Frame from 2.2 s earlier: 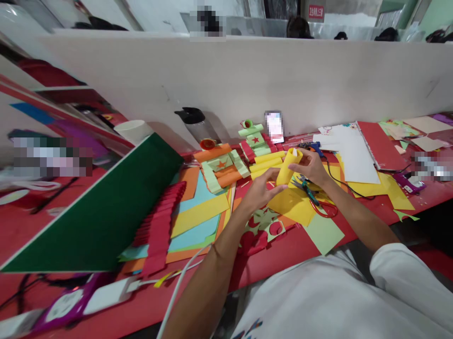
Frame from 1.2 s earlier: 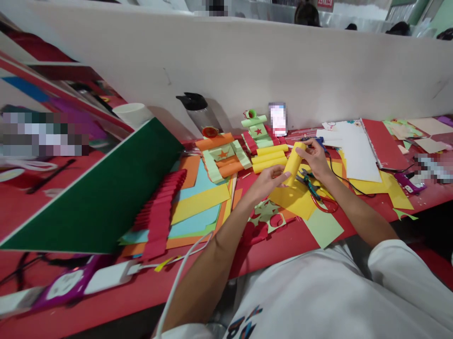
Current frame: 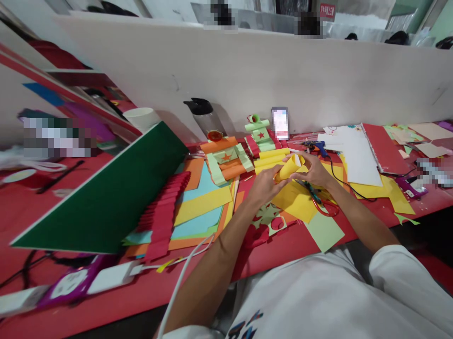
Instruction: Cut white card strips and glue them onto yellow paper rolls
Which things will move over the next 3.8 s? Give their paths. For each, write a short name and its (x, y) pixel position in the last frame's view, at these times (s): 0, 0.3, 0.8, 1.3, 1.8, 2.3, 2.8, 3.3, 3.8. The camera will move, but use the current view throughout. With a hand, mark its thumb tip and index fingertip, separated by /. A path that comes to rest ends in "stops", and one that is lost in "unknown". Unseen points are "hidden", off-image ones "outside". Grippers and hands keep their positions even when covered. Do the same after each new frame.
yellow paper roll: (289, 168) (291, 169) (295, 163) (288, 166) (283, 176) (281, 179) (267, 180) stops
teal-handled pliers: (311, 189) (311, 189) (311, 189) (311, 189) (311, 189) (311, 189) (311, 185) (314, 185) (323, 180)
left hand: (290, 178)/(288, 169) (294, 178)/(291, 170) (285, 174)/(282, 164) (282, 175)/(278, 162) (285, 183)/(282, 173) (279, 186)/(278, 177) (265, 188)/(267, 175) stops
right hand: (290, 181)/(286, 163) (290, 178)/(288, 162) (306, 171)/(304, 155) (297, 167)/(297, 159) (287, 175)/(285, 171) (285, 173)/(284, 173) (299, 187)/(303, 171) (307, 184)/(305, 169) (314, 180)/(311, 163)

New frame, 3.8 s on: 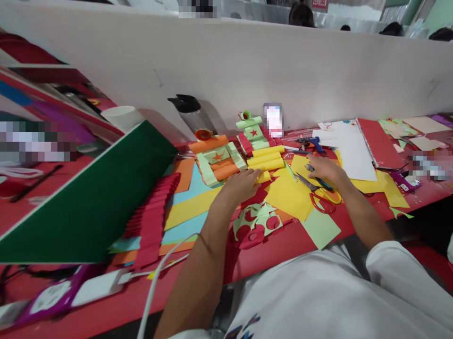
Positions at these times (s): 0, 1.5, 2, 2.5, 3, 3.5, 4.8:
yellow paper roll: (262, 177) (267, 177) (267, 177) (268, 178) (267, 178) (268, 177) (256, 167)
white L-shaped card: (352, 147) (352, 147) (352, 147) (352, 141) (350, 141) (348, 139) (340, 94)
left hand: (258, 184)/(261, 173) (265, 183)/(267, 174) (265, 183)/(267, 173) (265, 184)/(268, 176) (266, 184)/(268, 176) (266, 183)/(268, 176) (258, 172)/(254, 163)
right hand: (310, 177)/(307, 160) (318, 145)/(320, 139) (312, 147)/(314, 143) (337, 154)/(349, 144) (339, 153)/(353, 143) (340, 152)/(354, 139) (359, 106)/(362, 100)

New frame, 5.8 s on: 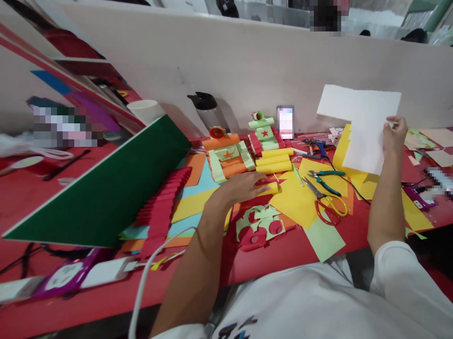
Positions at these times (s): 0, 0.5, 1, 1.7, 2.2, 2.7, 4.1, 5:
white L-shaped card: (365, 113) (369, 100) (345, 121) (311, 150) (317, 147) stops
yellow paper sheet: (345, 153) (361, 170) stops
left hand: (269, 186)/(267, 180) (244, 178)/(246, 175) (248, 175)/(248, 178) (246, 178)/(250, 177) (263, 160)/(260, 160) (271, 163)/(261, 166) (269, 164)/(262, 160) (268, 163)/(263, 159)
right hand: (385, 126)/(386, 120) (391, 114)/(395, 113) unknown

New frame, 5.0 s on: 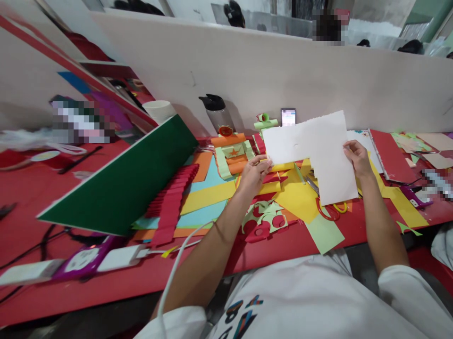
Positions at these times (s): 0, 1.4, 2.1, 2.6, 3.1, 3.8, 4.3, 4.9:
white L-shaped card: (321, 144) (277, 102) (278, 105) (251, 83) (205, 65) (247, 79) (294, 113) (305, 131)
light green craft knife: (299, 173) hidden hidden (298, 167) (298, 161) (290, 169) (287, 180) (287, 177)
left hand: (272, 161)/(267, 158) (240, 147)/(230, 150) (241, 148)/(234, 151) (225, 148)/(218, 150) (205, 144)/(207, 147) (224, 143)/(217, 147) (254, 150)/(245, 151) (264, 156)/(258, 155)
right hand: (343, 150)/(345, 147) (299, 175)/(297, 172) (297, 176)/(294, 171) (300, 174)/(295, 167) (299, 168)/(298, 158) (293, 175)/(290, 172) (290, 183)/(288, 181) (287, 181)/(287, 181)

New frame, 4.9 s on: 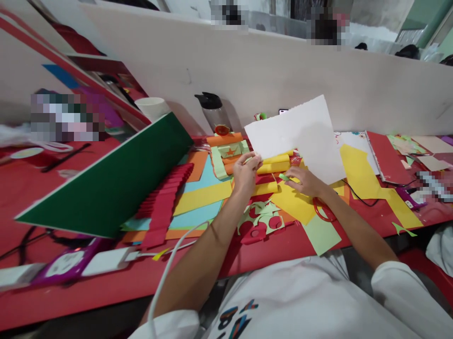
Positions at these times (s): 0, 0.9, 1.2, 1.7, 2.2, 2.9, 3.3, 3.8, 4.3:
white L-shaped card: (303, 132) (319, 141) (322, 146) (321, 148) (319, 149) (327, 140) stops
light green craft knife: (285, 178) (313, 152) (277, 142) (271, 144) (273, 143) (299, 132) (291, 143) (288, 148) (290, 147)
left hand: (261, 157)/(255, 155) (274, 162)/(269, 160) (277, 163)/(272, 161) (277, 162)/(273, 162) (278, 161)/(273, 160) stops
right hand: (284, 182)/(284, 182) (304, 155)/(303, 155) (277, 164)/(275, 158) (274, 165)/(269, 159) (274, 165)/(271, 160) (291, 136)/(284, 135) (280, 148)/(281, 148) (280, 152)/(278, 152) (281, 151)/(280, 152)

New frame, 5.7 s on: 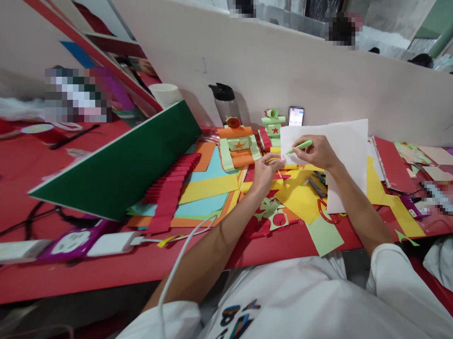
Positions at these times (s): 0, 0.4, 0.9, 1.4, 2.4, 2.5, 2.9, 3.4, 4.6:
white L-shaped card: (335, 144) (338, 143) (324, 140) (339, 139) (322, 147) (317, 145) (308, 138) (308, 136) (310, 140)
light green craft knife: (302, 146) (317, 131) (360, 123) (370, 125) (349, 119) (354, 120) (322, 186) (318, 185) (316, 187)
left hand: (288, 161)/(282, 158) (288, 160)/(281, 158) (280, 154)/(273, 154) (293, 166)/(286, 167) (302, 175)/(297, 168) (298, 172)/(293, 166) (290, 168)/(282, 161) stops
right hand: (294, 150)/(294, 151) (308, 132)/(304, 131) (344, 128)/(352, 116) (356, 128)/(361, 122) (338, 120)/(339, 115) (343, 120)/(338, 115) (314, 188)/(312, 184) (311, 187)/(309, 185) (310, 189)/(308, 186)

